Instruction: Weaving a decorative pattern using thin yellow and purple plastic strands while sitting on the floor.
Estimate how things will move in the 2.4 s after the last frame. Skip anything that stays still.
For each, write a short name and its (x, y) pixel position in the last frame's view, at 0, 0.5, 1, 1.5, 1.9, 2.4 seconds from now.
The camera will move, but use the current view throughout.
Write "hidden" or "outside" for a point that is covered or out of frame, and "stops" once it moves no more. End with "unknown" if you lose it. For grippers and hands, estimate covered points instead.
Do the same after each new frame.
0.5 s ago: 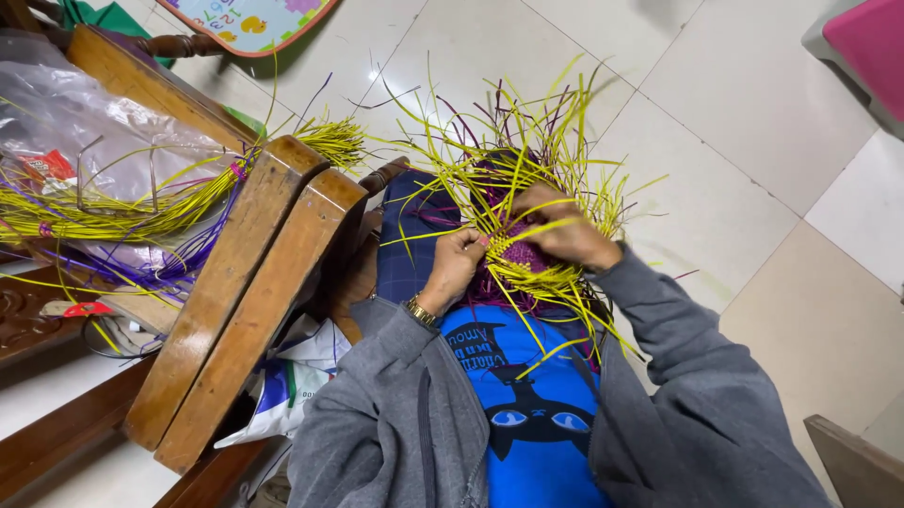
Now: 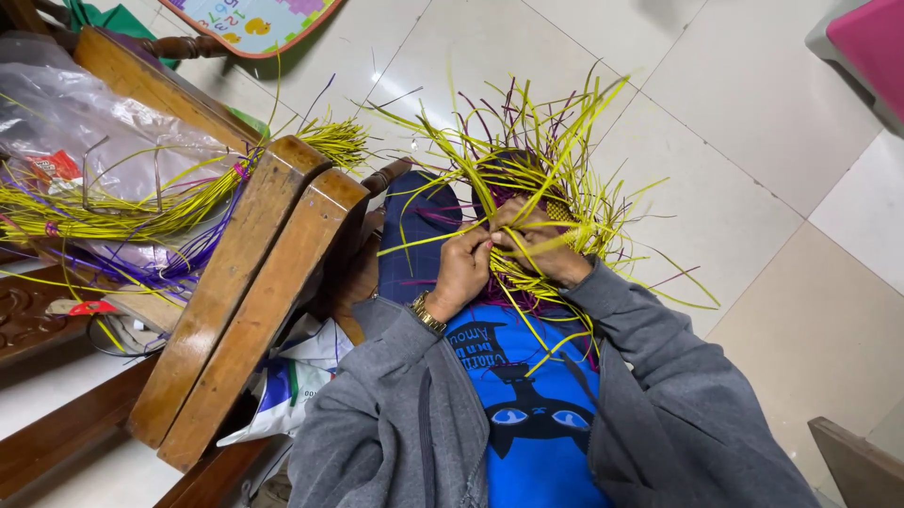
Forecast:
yellow and purple woven strand piece: (540, 226) (533, 223) (524, 214) stops

